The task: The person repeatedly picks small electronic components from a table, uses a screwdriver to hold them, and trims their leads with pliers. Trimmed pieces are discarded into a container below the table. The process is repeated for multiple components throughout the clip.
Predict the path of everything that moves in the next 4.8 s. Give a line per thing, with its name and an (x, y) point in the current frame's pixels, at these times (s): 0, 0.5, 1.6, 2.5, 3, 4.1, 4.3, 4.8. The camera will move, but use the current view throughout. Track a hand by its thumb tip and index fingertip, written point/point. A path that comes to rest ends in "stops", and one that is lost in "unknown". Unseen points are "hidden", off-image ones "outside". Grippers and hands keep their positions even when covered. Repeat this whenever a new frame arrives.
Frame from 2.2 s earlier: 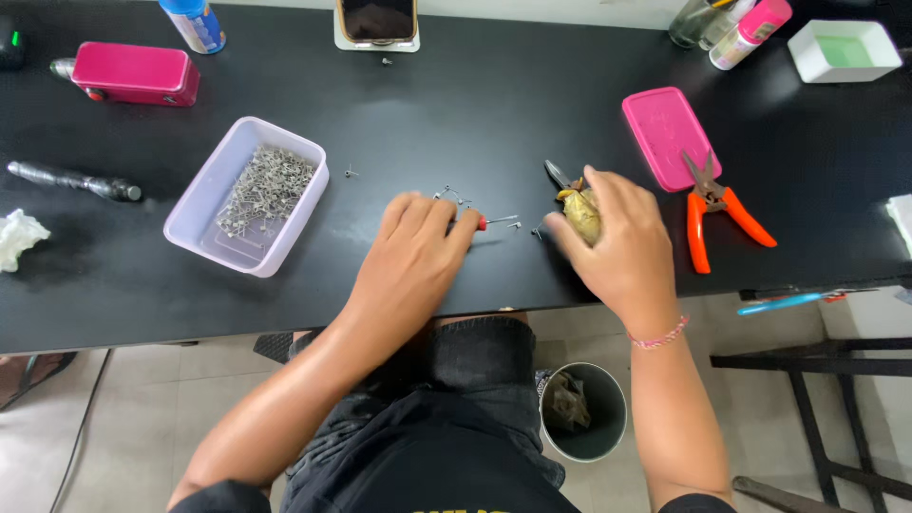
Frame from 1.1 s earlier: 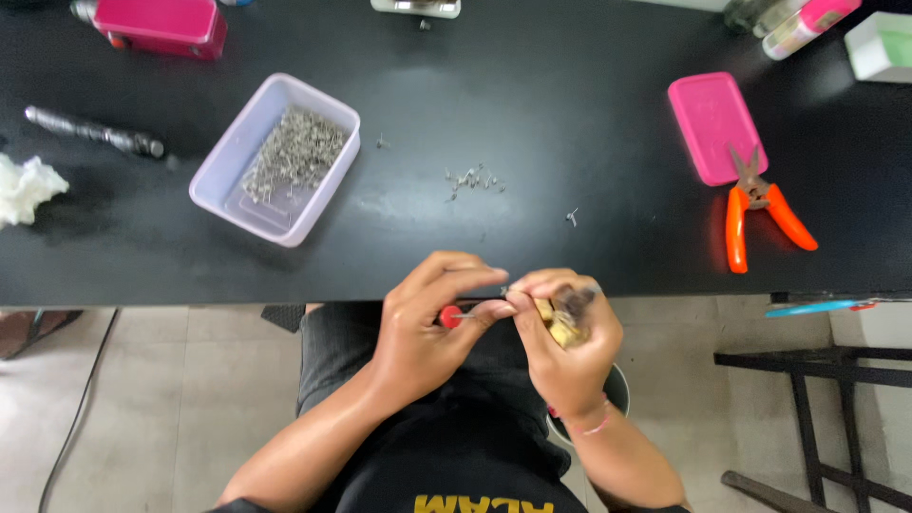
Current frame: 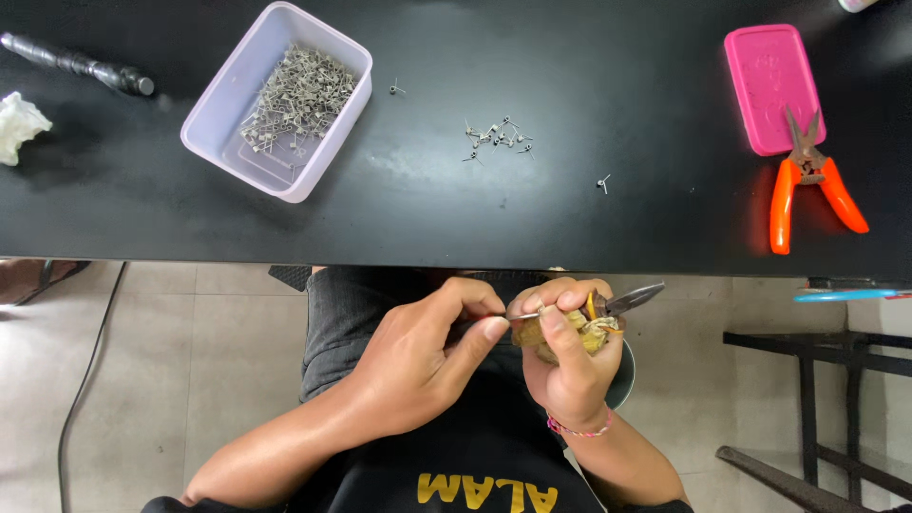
red and black screwdriver: (477, 322) (471, 327) (461, 278) (467, 275) (457, 284) (461, 288) (462, 288) (468, 272)
pliers with yellow wrapped handles: (587, 316) (580, 332) (528, 321) (523, 325) stops
small wire coil with two leads: (542, 312) (522, 320) (487, 266) (484, 266) (481, 271) (486, 274) (486, 273) (484, 265)
left hand: (495, 322)/(492, 308) (490, 326)/(494, 318) (475, 270)/(480, 280) (459, 273)/(479, 260) (472, 287)/(491, 277) (468, 280)/(492, 278) (469, 281)/(490, 277) (477, 277)/(478, 255)
right hand: (550, 311)/(564, 307) (536, 319)/(554, 317) (535, 328)/(539, 315) (526, 336)/(539, 327) (527, 336)/(537, 322) (534, 340)/(537, 333) (532, 341)/(537, 332) (525, 345)/(544, 339)

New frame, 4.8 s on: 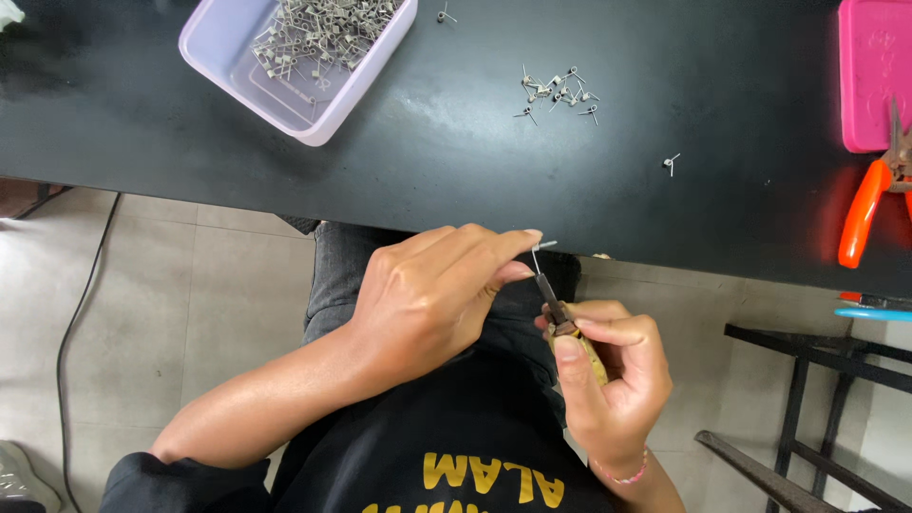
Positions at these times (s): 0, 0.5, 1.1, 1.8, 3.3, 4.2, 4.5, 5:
red and black screwdriver: (513, 254) (518, 255) (506, 282) (507, 288) (520, 273) (513, 268) (511, 268) (514, 282)
pliers with yellow wrapped handles: (564, 325) (566, 329) (568, 332) (576, 328) (581, 322) (584, 336) (584, 339) (585, 345)
small wire coil with two leads: (536, 249) (537, 252) (531, 275) (540, 267) (554, 261) (556, 271) stops
left hand: (522, 260)/(529, 236) (525, 254)/(529, 241) (513, 274)/(548, 284) (519, 266)/(555, 282) (526, 256)/(562, 270) (540, 268)/(539, 243) (546, 272)/(544, 270) (536, 280)/(536, 276)
right hand: (564, 341)/(584, 336) (563, 344)/(587, 338) (565, 350)/(587, 333) (575, 344)/(593, 331) (578, 338)/(598, 328) (586, 352)/(606, 344) (588, 358)/(607, 346) (594, 361)/(610, 350)

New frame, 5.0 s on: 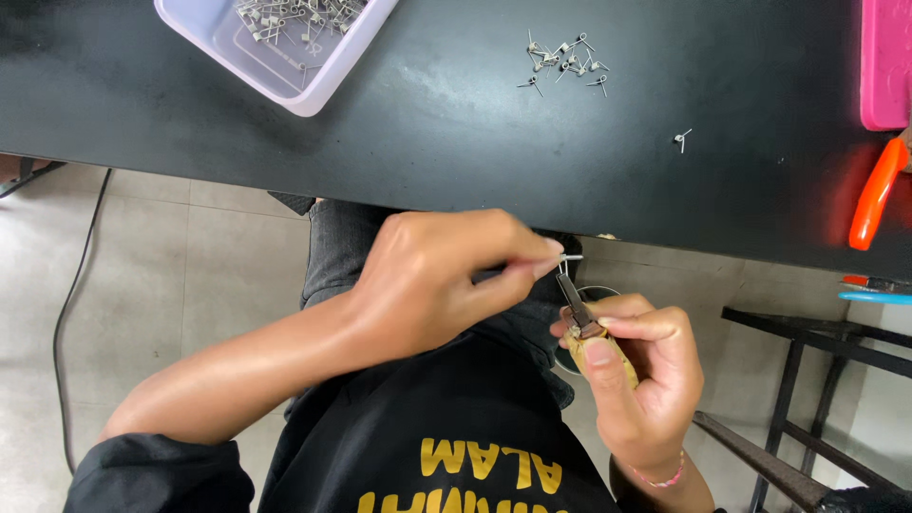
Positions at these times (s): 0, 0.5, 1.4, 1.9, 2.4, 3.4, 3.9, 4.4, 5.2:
red and black screwdriver: (516, 265) (505, 306) (519, 362) (511, 366) (517, 369) (507, 277) (532, 284) (531, 290) (494, 348)
pliers with yellow wrapped handles: (589, 331) (609, 342) (596, 389) (617, 376) (605, 351) (577, 353) (581, 352) (590, 353) (640, 400)
small wire coil with two leads: (563, 259) (572, 315) (523, 362) (518, 369) (518, 385) hidden hidden hidden hidden
left hand: (539, 263)/(539, 259) (546, 315)/(552, 301) (511, 350)/(509, 357) (503, 350)/(513, 359) (522, 351)/(534, 330) (559, 285)/(544, 300) (569, 279)/(553, 305) (574, 292)/(556, 299) (544, 400)/(573, 331)
right hand: (597, 347)/(614, 336) (620, 357)/(627, 340) (564, 411)/(599, 396) (597, 396)/(618, 378) (610, 366)/(622, 354) (593, 371)/(619, 358) (589, 380)/(618, 361) (602, 381)/(635, 361) (686, 329)/(647, 318)

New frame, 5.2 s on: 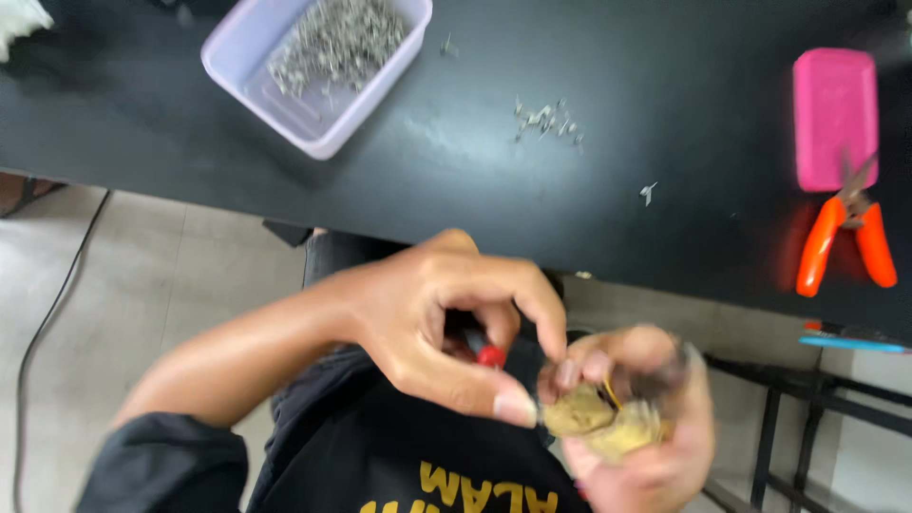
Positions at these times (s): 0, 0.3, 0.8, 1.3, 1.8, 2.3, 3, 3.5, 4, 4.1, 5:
red and black screwdriver: (490, 355) (509, 382) (499, 354) (510, 343) (516, 346) (519, 333) (476, 342) (499, 299) (567, 236) (589, 229) (625, 204)
pliers with yellow wrapped handles: (616, 406) (609, 489) (606, 471) (609, 468) (619, 450) (622, 410) (605, 368) (536, 346) stops
orange-handled cutters: (851, 209) (851, 209) (851, 209) (851, 209) (851, 209) (851, 209) (851, 209) (851, 209) (874, 202) outside (653, 273)
small wire coil with two leads: hidden hidden hidden hidden (553, 413) (549, 398) (544, 379) (601, 310) (652, 249) (674, 239) (712, 203)
left hand: (532, 401)/(558, 341) (544, 441)/(553, 390) (546, 411)/(559, 389) (548, 388)/(560, 375) (548, 392)/(562, 403) (549, 382)/(578, 368) (529, 392)/(550, 370) (565, 332)/(575, 312) (638, 249)/(637, 250) (658, 232)/(655, 235) (688, 195)/(675, 227)
right hand: (657, 351)/(623, 341) (562, 444)/(631, 477) (559, 413)/(621, 455) (560, 404)/(612, 443) (569, 425)/(607, 414) (568, 395)/(595, 381) (570, 399)/(584, 349) (677, 276)/(689, 282) (828, 220)/(904, 195) (868, 240)/outside (643, 313)/(683, 263)

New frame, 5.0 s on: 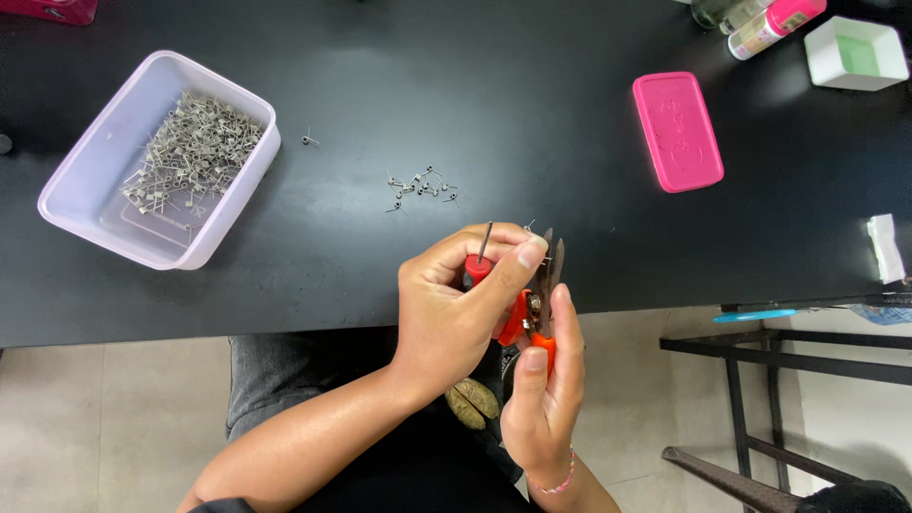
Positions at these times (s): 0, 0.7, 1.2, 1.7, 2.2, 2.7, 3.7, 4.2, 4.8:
red and black screwdriver: (477, 268) (477, 257) (518, 168) (459, 269) (422, 333) (414, 355) (423, 382) (406, 346) (403, 346)
pliers with yellow wrapped handles: (465, 396) (465, 396) (465, 396) (465, 396) (465, 396) (465, 396) (465, 396) (454, 404) (492, 381)
orange-handled cutters: (536, 313) (547, 309) (651, 224) (636, 213) stops
small wire coil with two leads: (544, 256) (541, 251) (527, 203) (517, 171) stops
small wire coil with two leads: (526, 229) (526, 229) (526, 229) (519, 227) (497, 333) (490, 351) (483, 377) (454, 331) (460, 319)
left hand: (527, 250)/(525, 279) (525, 240)/(523, 268) (528, 164)/(491, 180) (492, 259)/(497, 231) (479, 337)/(478, 330) (463, 357)/(471, 321) (458, 379)/(443, 376) (431, 330)/(439, 346) (433, 333)/(440, 320)
right hand: (536, 353)/(564, 296) (553, 343)/(573, 284) (624, 229)/(655, 181) (524, 228)/(525, 229) (505, 330)/(487, 335) (496, 359)/(488, 348) (473, 385)/(500, 363) (443, 420)/(447, 363) (500, 396)/(507, 371)

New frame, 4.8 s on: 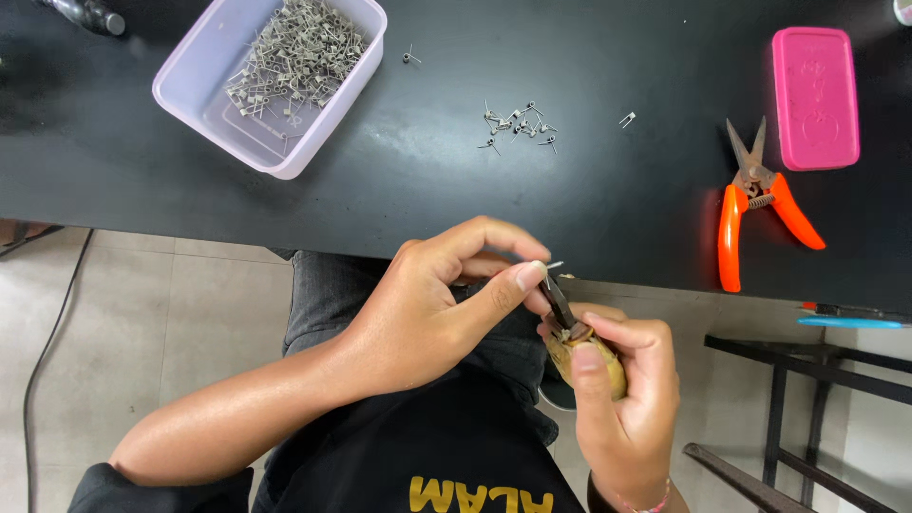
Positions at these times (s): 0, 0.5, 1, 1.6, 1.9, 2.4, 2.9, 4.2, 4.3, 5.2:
red and black screwdriver: (499, 282) (507, 273) (520, 258) (509, 277) (511, 283) (521, 275) (515, 276) (515, 260) (518, 262) (528, 283)
pliers with yellow wrapped handles: (576, 336) (570, 327) (564, 326) (562, 331) (561, 336) (579, 314) (566, 334) (564, 337) (564, 338) (575, 345)
left hand: (537, 273)/(541, 262) (531, 262)/(535, 268) (518, 264)/(529, 237) (516, 280)/(540, 268) (518, 287)/(542, 272) (525, 275)/(546, 268) (521, 276)/(542, 271) (525, 266)/(523, 236) (520, 261)/(523, 248) (524, 295)/(520, 279)
right hand: (585, 353)/(592, 329) (581, 341)/(586, 333) (567, 341)/(578, 328) (585, 339)/(591, 326) (587, 346)/(587, 332) (557, 326)/(574, 339) (584, 347)/(591, 334) (560, 351)/(585, 346) (560, 353)/(586, 348) (573, 359)/(601, 349)

